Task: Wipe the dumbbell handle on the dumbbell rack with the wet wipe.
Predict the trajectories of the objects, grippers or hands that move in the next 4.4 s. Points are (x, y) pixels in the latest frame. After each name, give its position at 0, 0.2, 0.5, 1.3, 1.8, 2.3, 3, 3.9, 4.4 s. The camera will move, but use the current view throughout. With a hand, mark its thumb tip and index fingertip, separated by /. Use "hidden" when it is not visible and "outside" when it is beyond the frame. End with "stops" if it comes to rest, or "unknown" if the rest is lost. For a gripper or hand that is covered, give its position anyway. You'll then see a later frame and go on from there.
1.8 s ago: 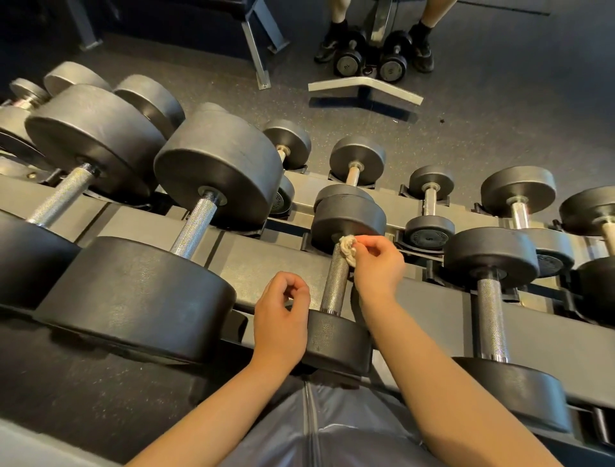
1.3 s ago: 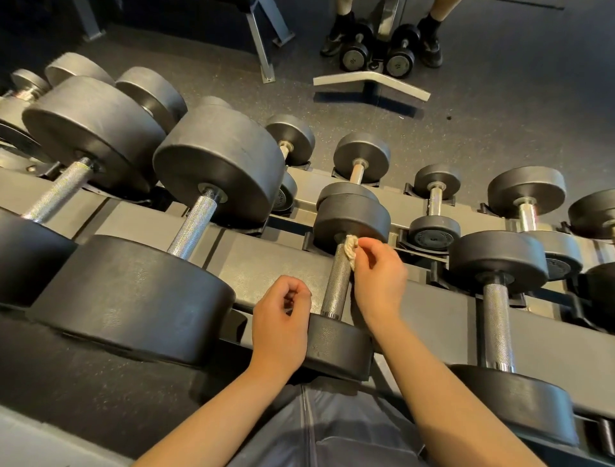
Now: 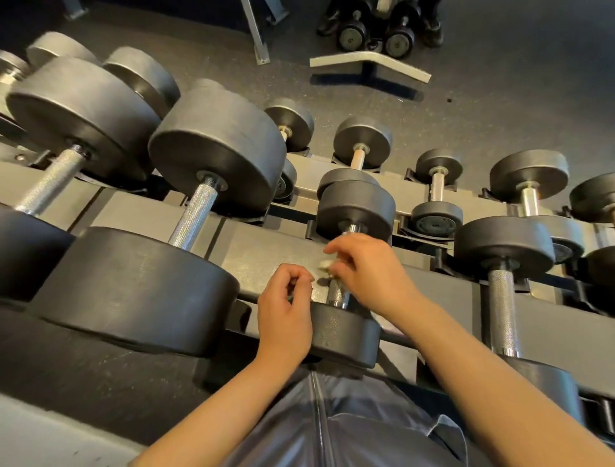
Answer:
crumpled white wet wipe: (327, 265) (324, 235) (323, 272) (319, 276) (337, 298) (315, 291) (261, 204) (198, 172) (220, 178)
left hand: (306, 275)/(314, 284) (300, 274)/(310, 280) (276, 275)/(288, 274) (279, 274)/(290, 273) (283, 274)/(293, 272) (283, 274)/(295, 275) (244, 273)/(260, 267) (106, 214)/(114, 242) (104, 213)/(107, 238)
right hand: (329, 261)/(323, 248) (330, 236)/(323, 223) (314, 262)/(320, 265) (319, 272)/(310, 268) (353, 313)/(343, 314) (322, 290)/(310, 291) (260, 193)/(248, 196) (215, 202)/(201, 180) (222, 199)/(220, 188)

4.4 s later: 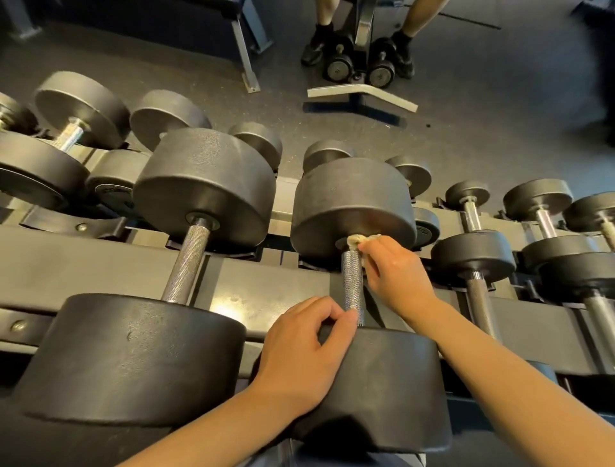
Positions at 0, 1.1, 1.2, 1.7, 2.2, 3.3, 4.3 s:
crumpled white wet wipe: (358, 241) (366, 242) (368, 246) (346, 241) (340, 312) (353, 248) (366, 331)
left hand: (357, 313)/(350, 335) (349, 310)/(346, 332) (350, 310)/(346, 332) (346, 304)/(347, 328) (321, 285)/(334, 286) (318, 283)/(331, 282) (322, 289)/(332, 284)
right hand: (362, 261)/(360, 250) (368, 261)/(361, 245) (365, 266)/(364, 252) (356, 261)/(355, 249) (347, 306)/(344, 310) (366, 254)/(359, 254) (378, 325)/(357, 334)

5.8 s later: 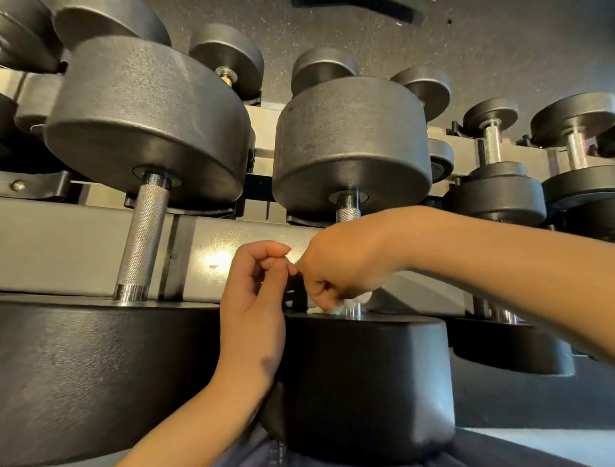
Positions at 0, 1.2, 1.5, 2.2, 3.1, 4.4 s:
crumpled white wet wipe: (332, 309) (367, 217) (369, 275) (370, 257) (329, 284) (192, 223)
left hand: (285, 261)/(292, 252) (309, 265)/(316, 263) (311, 266)/(317, 267) (311, 271)/(319, 266) (304, 263)/(315, 265) (36, 344)/(69, 288)
right hand: (343, 286)/(345, 304) (361, 220)/(356, 213) (374, 280)/(356, 275) (374, 268)/(342, 238) (350, 294)/(325, 283) (190, 223)/(181, 214)

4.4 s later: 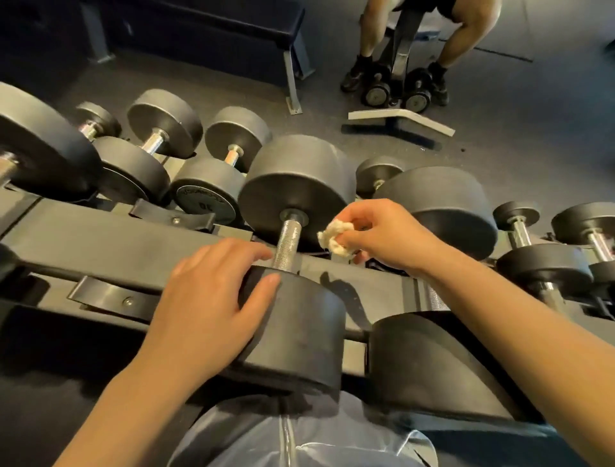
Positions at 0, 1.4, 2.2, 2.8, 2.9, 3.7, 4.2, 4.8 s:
crumpled white wet wipe: (336, 238) hidden hidden (288, 220) (304, 239) (288, 231) (270, 225) (260, 284)
left hand: (283, 275)/(277, 258) (233, 251)/(241, 271) (229, 249)/(240, 270) (228, 248)/(238, 271) (228, 248)/(237, 270) (226, 246)/(235, 266) (238, 240)/(241, 258) (232, 239)/(240, 257)
right hand: (336, 237)/(330, 231) (299, 214)/(299, 221) (266, 239)/(271, 238) (293, 218)/(291, 217) (304, 238)/(299, 237) (284, 231)/(292, 235) (278, 224)/(276, 226) (274, 284)/(266, 288)

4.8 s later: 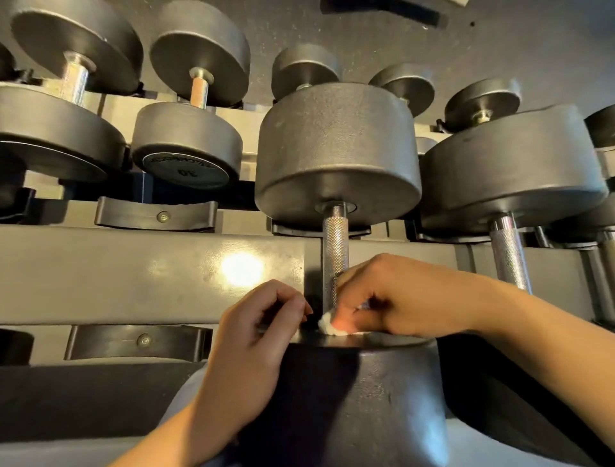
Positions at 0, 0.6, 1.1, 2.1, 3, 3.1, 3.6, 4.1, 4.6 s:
crumpled white wet wipe: (332, 324) (360, 321) (364, 320) (310, 322) (322, 233) (326, 215) (323, 260) (321, 289) (338, 294)
left hand: (304, 303)/(313, 316) (307, 302)/(317, 317) (305, 301)/(313, 316) (283, 301)/(292, 314) (268, 291)/(284, 304) (267, 290)/(283, 303) (273, 288)/(287, 302) (272, 290)/(286, 306) (274, 286)/(286, 309)
right hand: (349, 321)/(343, 332) (371, 323)/(356, 327) (380, 317)/(349, 327) (322, 311)/(332, 312) (343, 252)/(326, 247) (351, 229)/(330, 218) (331, 260)/(330, 258) (332, 288)/(335, 291) (329, 298)/(348, 294)

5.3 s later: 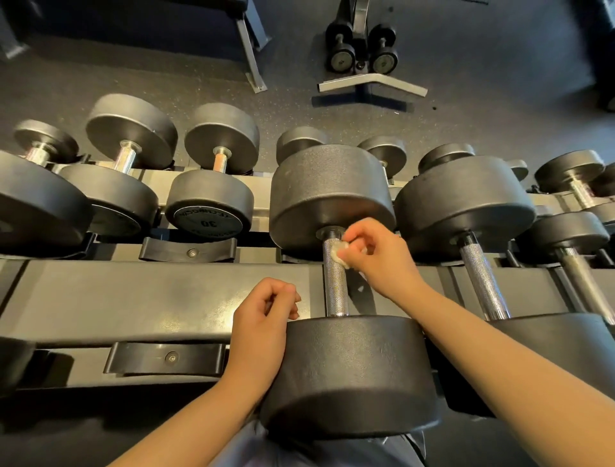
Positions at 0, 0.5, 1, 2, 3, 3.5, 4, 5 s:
crumpled white wet wipe: (340, 253) (344, 241) (346, 253) (325, 304) (316, 298) (335, 260) (327, 246) (330, 256)
left hand: (290, 287)/(298, 302) (292, 287)/(301, 302) (293, 289)/(302, 302) (284, 287)/(293, 300) (285, 286)/(295, 301) (321, 295)/(326, 307) (301, 292)/(313, 302) (300, 291)/(313, 301)
right hand: (340, 251)/(342, 245) (341, 237)/(342, 236) (342, 256)/(346, 256) (325, 304)/(323, 300) (327, 313)/(322, 311) (328, 266)/(335, 250) (329, 248)/(340, 248) (336, 250)/(334, 254)

